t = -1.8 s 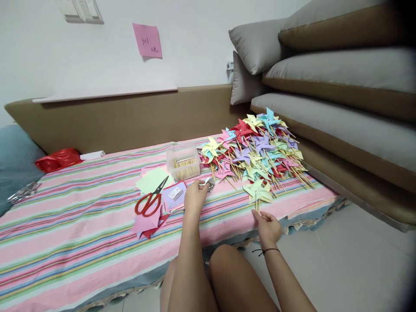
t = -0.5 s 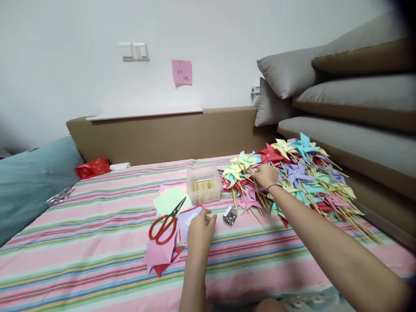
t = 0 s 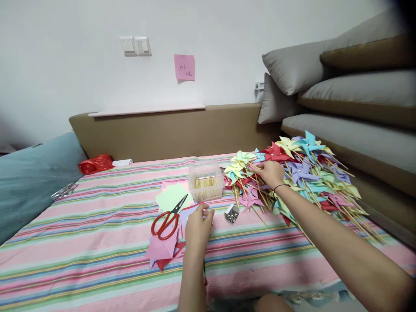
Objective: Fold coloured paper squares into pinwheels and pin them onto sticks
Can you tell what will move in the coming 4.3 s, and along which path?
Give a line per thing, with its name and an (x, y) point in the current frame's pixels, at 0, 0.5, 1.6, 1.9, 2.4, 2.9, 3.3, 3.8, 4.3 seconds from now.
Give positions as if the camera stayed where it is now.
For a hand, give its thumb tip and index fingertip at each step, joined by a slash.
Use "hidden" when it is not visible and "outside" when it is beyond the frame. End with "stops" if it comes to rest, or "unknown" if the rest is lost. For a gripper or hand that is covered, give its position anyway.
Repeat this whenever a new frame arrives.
purple paper square: (187, 220) (187, 220) (187, 220) (187, 220) (194, 226) (194, 225) (196, 224) (223, 203) (239, 200)
small white strip of glue dots: (195, 216) (195, 216) (180, 214) (181, 215) (180, 215) (177, 215) (181, 212) (201, 220) (192, 218)
left hand: (211, 210)/(211, 209) (186, 217)/(186, 212) (183, 214)/(183, 222) (184, 216)/(184, 222) (183, 216)/(182, 221) (180, 214)/(181, 219) (184, 212)/(184, 216) (203, 222)/(196, 218) (207, 247)/(203, 210)
right hand: (252, 166)/(259, 169) (227, 216)/(219, 218) (206, 229)/(205, 232) (206, 229)/(206, 234) (205, 232)/(210, 235) (207, 229)/(209, 232) (213, 217)/(210, 219) (232, 203)/(234, 204) (244, 201)/(246, 202)

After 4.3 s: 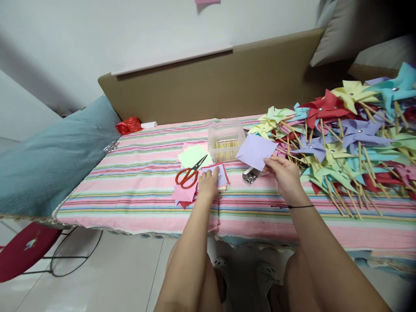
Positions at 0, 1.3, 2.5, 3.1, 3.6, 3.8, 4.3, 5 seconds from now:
purple paper square: (256, 152) (251, 172) (243, 165) stops
left hand: (220, 198)/(218, 168) (245, 162)/(245, 161) (240, 162)/(236, 161) (246, 172)/(236, 162) (248, 170)/(239, 163) (248, 165)/(241, 162) (248, 168)/(240, 163) (245, 164)/(233, 160)
right hand: (263, 159)/(265, 161) (272, 162)/(263, 164) (264, 164)/(266, 162) (255, 169)/(255, 171) (251, 167)/(254, 167) (250, 169)/(253, 167) (248, 170)/(252, 168) (248, 166)/(261, 153)

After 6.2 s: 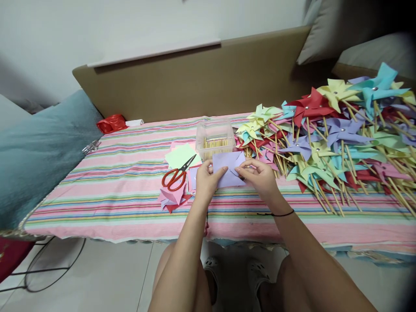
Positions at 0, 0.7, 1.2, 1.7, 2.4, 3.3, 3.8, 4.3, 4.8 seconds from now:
purple paper square: (229, 170) (231, 170) (230, 171) (229, 169) (230, 186) (235, 186) stops
left hand: (230, 167)/(222, 163) (232, 167)/(227, 161) (231, 169)/(221, 162) (232, 166)/(214, 159) (225, 170)/(220, 165) (236, 178)/(230, 177) (238, 180)/(227, 179) (234, 180)/(227, 179) (233, 179)/(227, 180)
right hand: (236, 169)/(241, 169) (235, 170)/(240, 170) (234, 170)/(242, 163) (234, 167)/(248, 155) (232, 184)/(236, 163) stops

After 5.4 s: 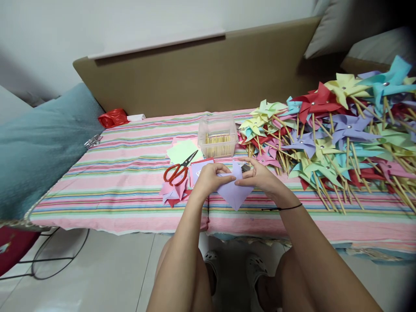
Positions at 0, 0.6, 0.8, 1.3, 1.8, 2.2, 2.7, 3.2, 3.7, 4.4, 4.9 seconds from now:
purple paper square: (235, 185) (236, 169) (235, 170) (234, 171) (236, 168) (239, 167) (239, 167) (239, 169) (237, 168) (240, 165) (242, 164)
left hand: (235, 178)/(231, 177) (235, 166)/(223, 155) (237, 167)/(222, 155) (236, 168)/(218, 156) (227, 160)/(217, 155) (232, 162)/(228, 158) (238, 166)/(230, 164) (240, 171)/(226, 165) (238, 163)/(225, 167) (238, 159)/(233, 162) (242, 164)/(237, 160)
right hand: (236, 183)/(237, 160) (240, 166)/(250, 152) (236, 167)/(247, 154) (236, 169)/(247, 154) (240, 165)/(252, 153) (241, 163)/(255, 152) (241, 163)/(254, 153) (239, 166)/(250, 154) (240, 166)/(250, 153) (243, 162)/(256, 151) (244, 161)/(257, 152)

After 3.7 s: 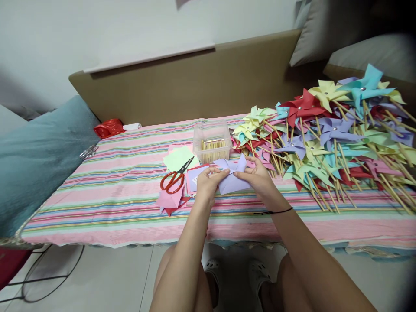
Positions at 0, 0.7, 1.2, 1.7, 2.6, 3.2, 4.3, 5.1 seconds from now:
left hand: (232, 169)/(220, 173) (231, 165)/(227, 168) (236, 170)/(231, 166) (234, 168)/(225, 167) (234, 168)/(213, 168) stops

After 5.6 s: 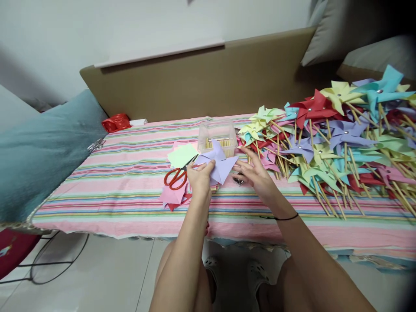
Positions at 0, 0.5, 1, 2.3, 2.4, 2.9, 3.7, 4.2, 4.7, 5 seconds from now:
purple paper square: (217, 161) (222, 163) (225, 164) (226, 163) (226, 163) (226, 163) (228, 163) (233, 163) (236, 177) (235, 178)
left hand: (215, 159)/(197, 160) (222, 162)/(203, 162) (226, 163)/(207, 162) (227, 163)/(207, 163) (227, 162)/(207, 162) (228, 163)/(207, 162) (228, 163)/(209, 165) (230, 163)/(213, 161) (238, 177)/(223, 165) (237, 178)/(221, 164)
right hand: (240, 166)/(237, 153) (229, 168)/(230, 169) (229, 165)/(233, 167) (231, 166)/(234, 167) (231, 166)/(233, 167) (230, 165)/(233, 166) (230, 165)/(250, 161) (237, 164)/(251, 155) (237, 176)/(245, 158) (236, 178)/(243, 159)

